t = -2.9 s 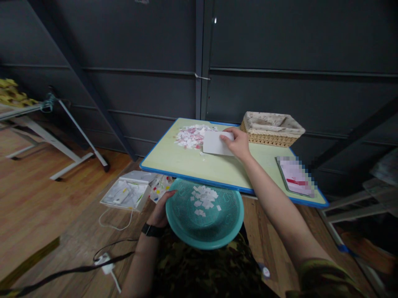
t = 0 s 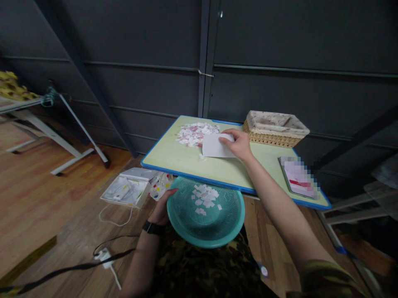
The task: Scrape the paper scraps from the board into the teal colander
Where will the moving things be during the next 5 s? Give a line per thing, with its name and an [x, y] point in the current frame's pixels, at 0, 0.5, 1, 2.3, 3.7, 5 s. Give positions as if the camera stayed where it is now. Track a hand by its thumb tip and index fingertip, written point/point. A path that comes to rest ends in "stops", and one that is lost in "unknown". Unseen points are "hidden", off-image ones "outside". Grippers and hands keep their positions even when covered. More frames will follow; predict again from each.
white scraper card: [218, 146] [221, 144] [220, 146] [225, 146] [225, 153] [222, 159]
right hand: [221, 139]/[220, 136] [223, 137]/[223, 134] [222, 139]/[223, 136] [227, 141]/[231, 138] [227, 149]/[236, 145] [227, 157]/[237, 150]

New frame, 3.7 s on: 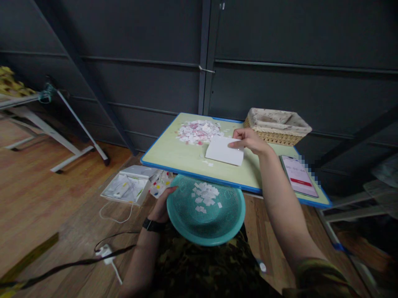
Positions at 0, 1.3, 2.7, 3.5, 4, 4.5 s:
teal colander: [206, 209] [206, 209] [206, 208] [189, 206] [178, 202] [168, 198]
white scraper card: [225, 151] [223, 157] [222, 139] [221, 149] [222, 153] [224, 157]
left hand: [179, 188]/[180, 187] [178, 188]/[181, 187] [179, 187]/[180, 188] [164, 188]/[166, 188] unknown
right hand: [227, 147]/[236, 143] [227, 155]/[237, 148] [226, 136]/[225, 132] [224, 144]/[222, 141] [225, 149]/[221, 145] [229, 152]/[226, 149]

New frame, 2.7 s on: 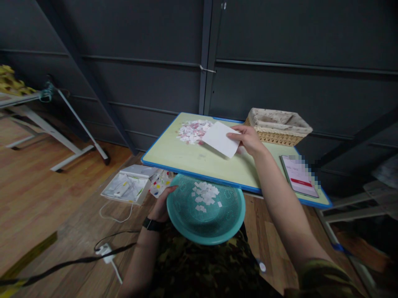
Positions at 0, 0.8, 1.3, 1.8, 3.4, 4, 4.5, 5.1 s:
teal colander: [206, 208] [189, 206] [179, 202] [168, 197] [179, 202] [181, 203] stops
white scraper card: [222, 139] [221, 149] [222, 153] [224, 157] [232, 141] [231, 142] [226, 141] [219, 143]
left hand: [179, 187]/[180, 187] [164, 187]/[166, 188] unknown
right hand: [226, 136]/[225, 132] [224, 143]/[222, 141] [225, 148]/[222, 145] [230, 152]/[226, 148] [237, 139]/[234, 136] [236, 140]/[233, 137] [231, 139]/[228, 136] [224, 141]/[221, 139]

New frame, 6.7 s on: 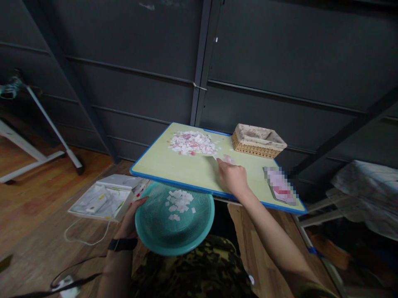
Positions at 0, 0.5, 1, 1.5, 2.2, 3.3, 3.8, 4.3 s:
teal colander: [175, 217] [178, 218] [182, 221] stops
white scraper card: [218, 161] [210, 149] [211, 149] [210, 149] [218, 149] [226, 152] stops
left hand: [151, 200]/[153, 196] [154, 200]/[155, 199] [157, 201]/[159, 197] [158, 200]/[162, 196] [159, 201]/[163, 196] [159, 200]/[161, 199] [159, 200]/[162, 198] [160, 200]/[163, 194]
right hand: [222, 169]/[218, 160] [217, 147]/[213, 143] [216, 146]/[212, 142] [214, 147]/[211, 142] [221, 145]/[218, 141] [230, 145]/[227, 142] stops

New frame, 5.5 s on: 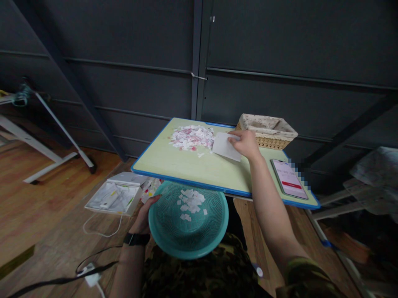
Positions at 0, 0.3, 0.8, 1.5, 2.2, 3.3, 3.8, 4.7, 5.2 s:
white scraper card: [228, 147] [229, 146] [227, 147] [227, 147] [225, 150] [209, 153] [204, 161] [220, 134] [217, 141]
right hand: [231, 139]/[227, 135] [232, 138]/[228, 135] [231, 140]/[227, 137] [231, 139]/[227, 137] [227, 143]/[224, 141] [213, 149]/[212, 145] [208, 158]/[208, 153] [227, 130]/[227, 127] [223, 136]/[222, 132]

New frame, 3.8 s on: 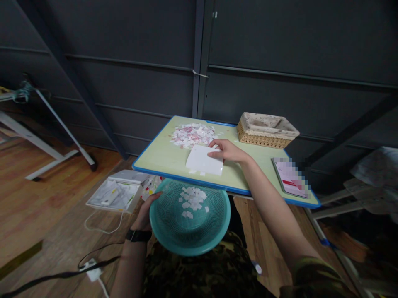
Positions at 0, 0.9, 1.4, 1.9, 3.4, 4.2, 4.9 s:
white scraper card: [205, 160] [221, 132] [218, 140] [229, 137] [226, 143] [234, 145] [240, 145]
right hand: [209, 157]/[209, 152] [228, 128]/[228, 126] [224, 135]/[223, 131] [236, 128]/[233, 126] [231, 133]/[226, 134] [238, 133]/[234, 134] [244, 133]/[240, 133]

